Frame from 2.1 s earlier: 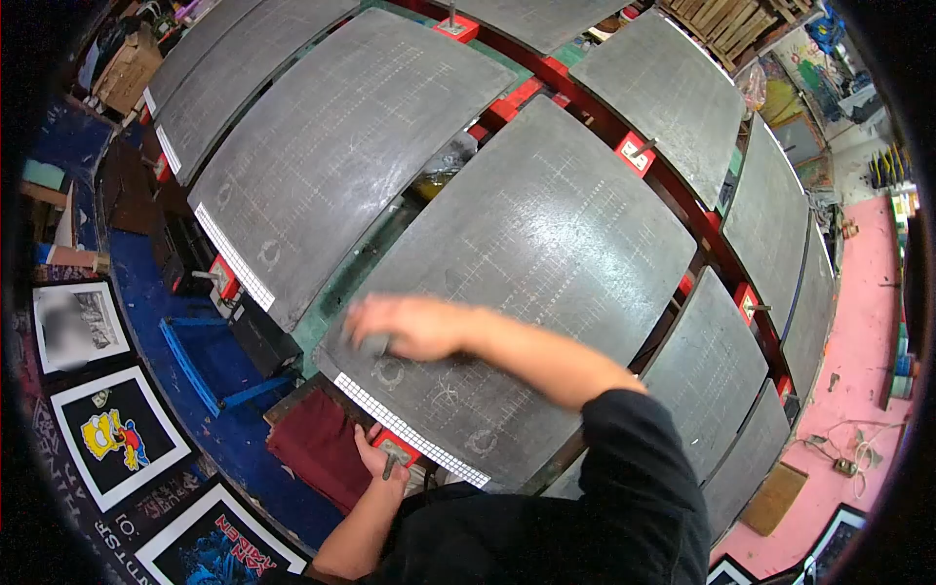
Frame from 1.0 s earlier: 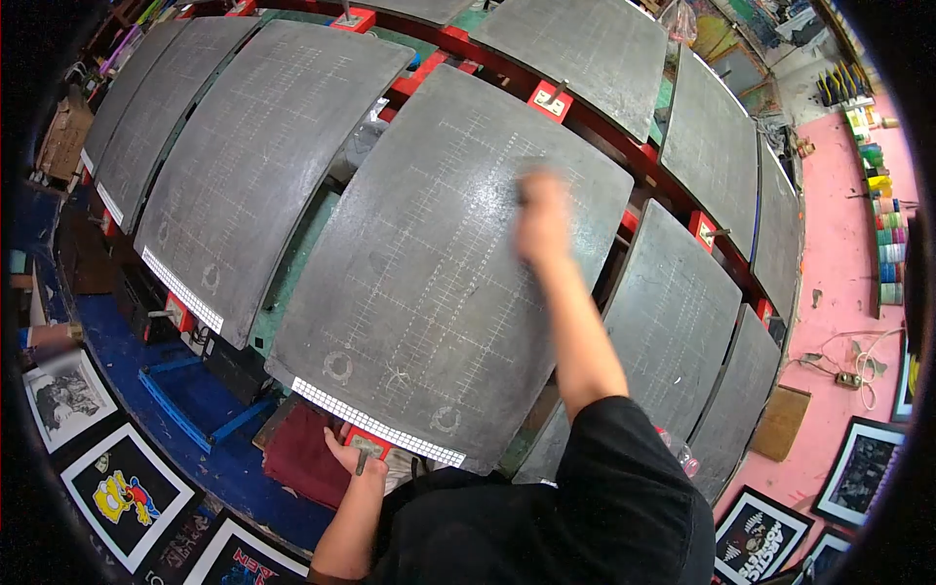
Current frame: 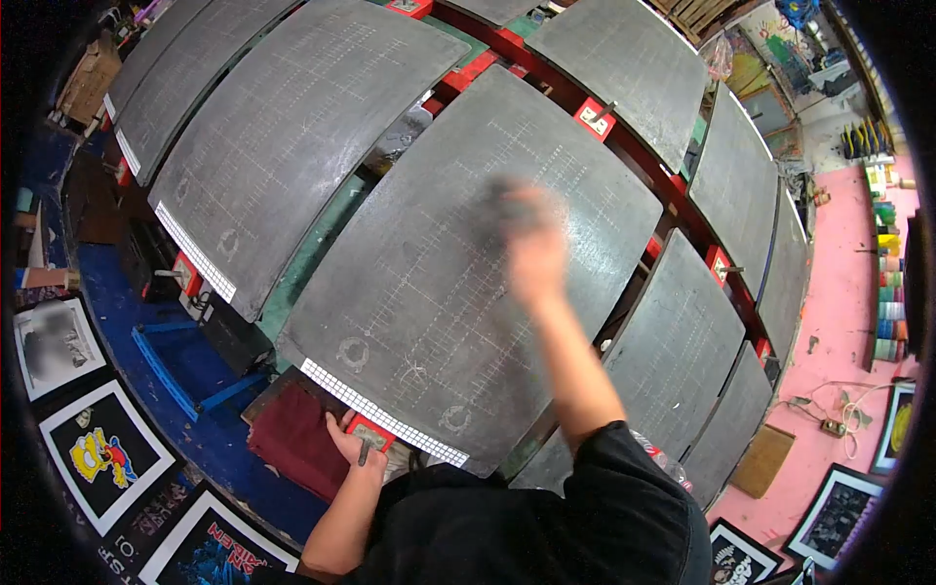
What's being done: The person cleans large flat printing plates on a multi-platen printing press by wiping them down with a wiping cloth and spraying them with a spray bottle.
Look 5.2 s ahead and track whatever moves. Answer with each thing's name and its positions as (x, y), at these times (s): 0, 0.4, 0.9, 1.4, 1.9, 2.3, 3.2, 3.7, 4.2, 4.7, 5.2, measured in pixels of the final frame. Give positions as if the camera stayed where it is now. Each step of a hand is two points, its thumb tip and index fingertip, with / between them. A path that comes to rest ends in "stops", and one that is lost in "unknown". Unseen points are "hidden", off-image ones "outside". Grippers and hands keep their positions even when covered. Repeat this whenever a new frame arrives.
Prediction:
grey wiping cloth: (515, 211) (424, 196) (600, 156) (479, 219) (311, 393) (357, 102) (206, 337) (180, 315) (232, 129) (409, 182) (289, 475)
left hand: (327, 412)/(355, 406) (326, 412)/(355, 407) (326, 414)/(354, 410) (326, 413)/(355, 409) (329, 415)/(354, 410) (329, 416)/(359, 414) (335, 416)/(361, 412) (345, 418)/(372, 417) (339, 414)/(365, 414) (334, 413)/(366, 410) (336, 419)/(353, 403)
right hand: (527, 241)/(524, 210) (454, 213)/(434, 191) (586, 160)/(593, 145) (498, 241)/(482, 213) (348, 374)/(308, 373) (365, 123)/(347, 108) (235, 309)/(208, 308) (201, 282)/(178, 291) (242, 141)/(232, 132) (428, 193)/(419, 171) (321, 452)/(285, 452)

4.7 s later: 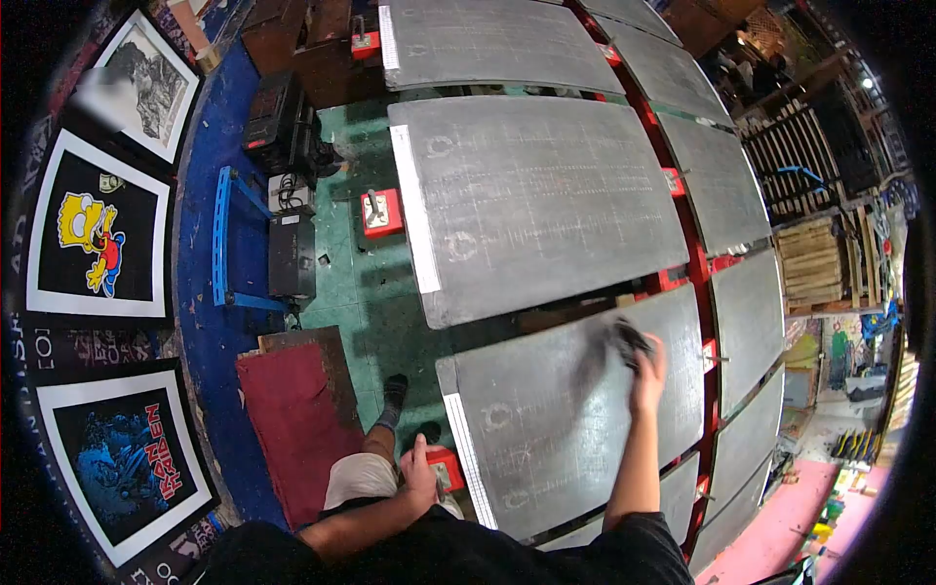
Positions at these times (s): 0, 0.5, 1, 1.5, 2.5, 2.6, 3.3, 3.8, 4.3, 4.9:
grey wiping cloth: (629, 341) (404, 488) (548, 343) (649, 453) (425, 555) (437, 528) (477, 475) (490, 382) (495, 422) (479, 441)
left hand: (416, 436)/(442, 450) (404, 439)/(422, 433) (418, 441)/(430, 444) (414, 438)/(430, 444) (450, 509)/(462, 501) (439, 497)/(452, 490) (410, 448)/(429, 446) (412, 439)/(429, 439) (408, 439)/(426, 441) (404, 444)/(420, 446)
right hand: (635, 358)/(640, 340) (446, 483)/(424, 471) (536, 387)/(536, 369) (638, 457)/(647, 447) (451, 552)/(438, 543) (490, 551)/(486, 538) (479, 504)/(474, 491) (477, 424)/(482, 396) (482, 455)/(485, 425) (471, 472)/(469, 444)

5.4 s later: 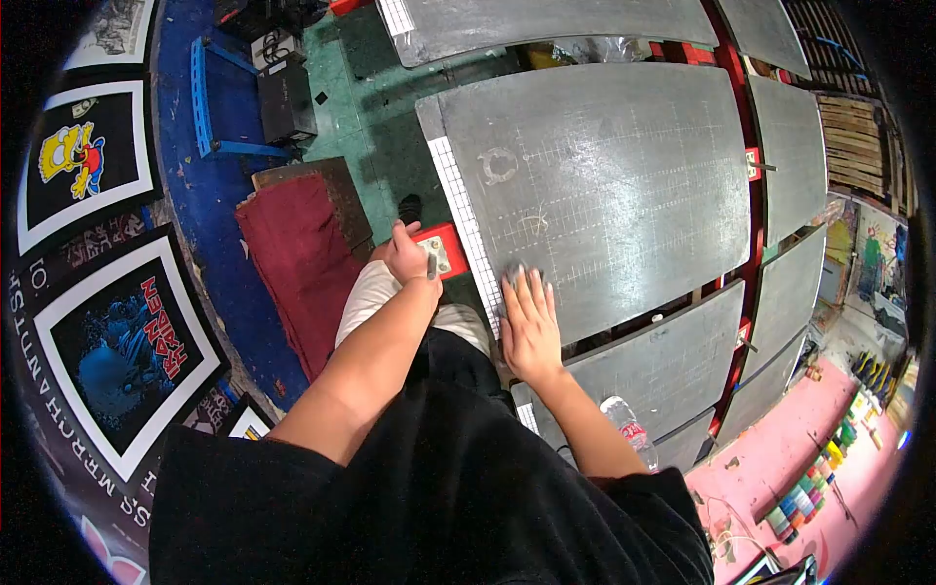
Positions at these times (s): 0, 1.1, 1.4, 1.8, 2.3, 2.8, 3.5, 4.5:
grey wiping cloth: (519, 278) (528, 151) (550, 296) (535, 94) (511, 175) (522, 253) (613, 238) (697, 236)
left hand: (394, 221)/(416, 226) (396, 221)/(419, 223) (396, 222)/(420, 223) (397, 220)/(421, 221) (397, 221)/(420, 224) (397, 223)/(423, 226) (387, 215)/(415, 218) (412, 120)/(425, 134)
right hand: (506, 311)/(506, 272) (509, 200)/(518, 161) (532, 325)/(542, 288) (507, 138)/(515, 102) (503, 221)/(503, 181) (507, 289)/(509, 255) (597, 265)/(612, 235) (670, 245)/(694, 234)

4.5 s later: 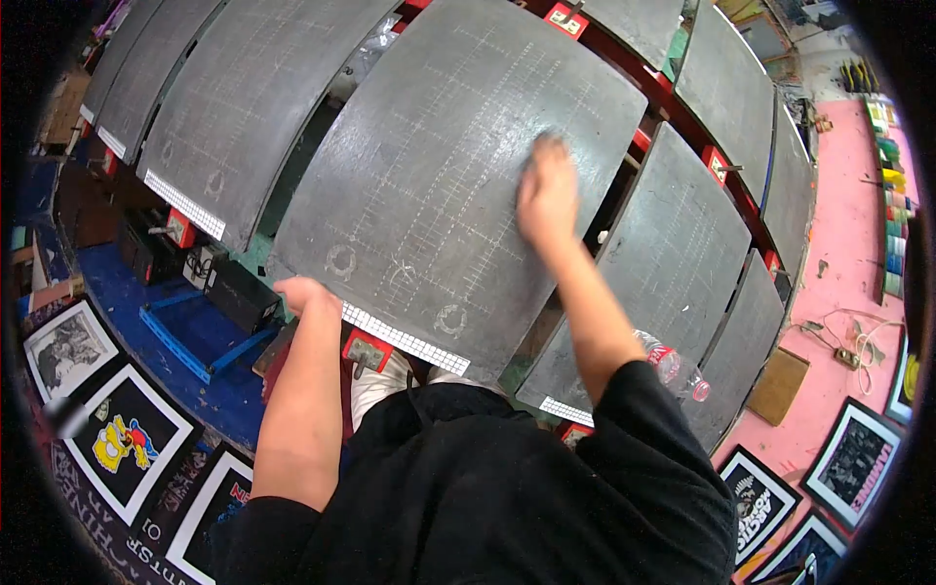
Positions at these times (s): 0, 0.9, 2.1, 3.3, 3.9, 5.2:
grey wiping cloth: (547, 145) (450, 214) (439, 150) (508, 44) (451, 94) (460, 311)
right hand: (531, 178)/(542, 147) (461, 240)/(452, 206) (448, 190)/(442, 156) (479, 62)/(487, 41) (446, 128)/(443, 95) (467, 343)/(445, 318)

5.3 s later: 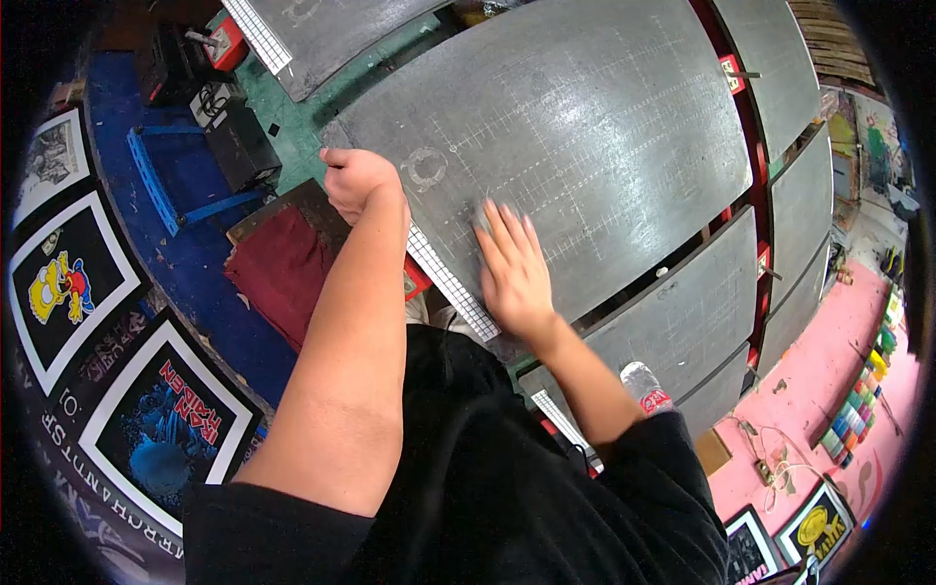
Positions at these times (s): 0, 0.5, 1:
grey wiping cloth: (490, 218) (555, 258) (507, 239)
right hand: (491, 266)/(482, 229) (545, 293)/(546, 262) (508, 279)/(513, 247)

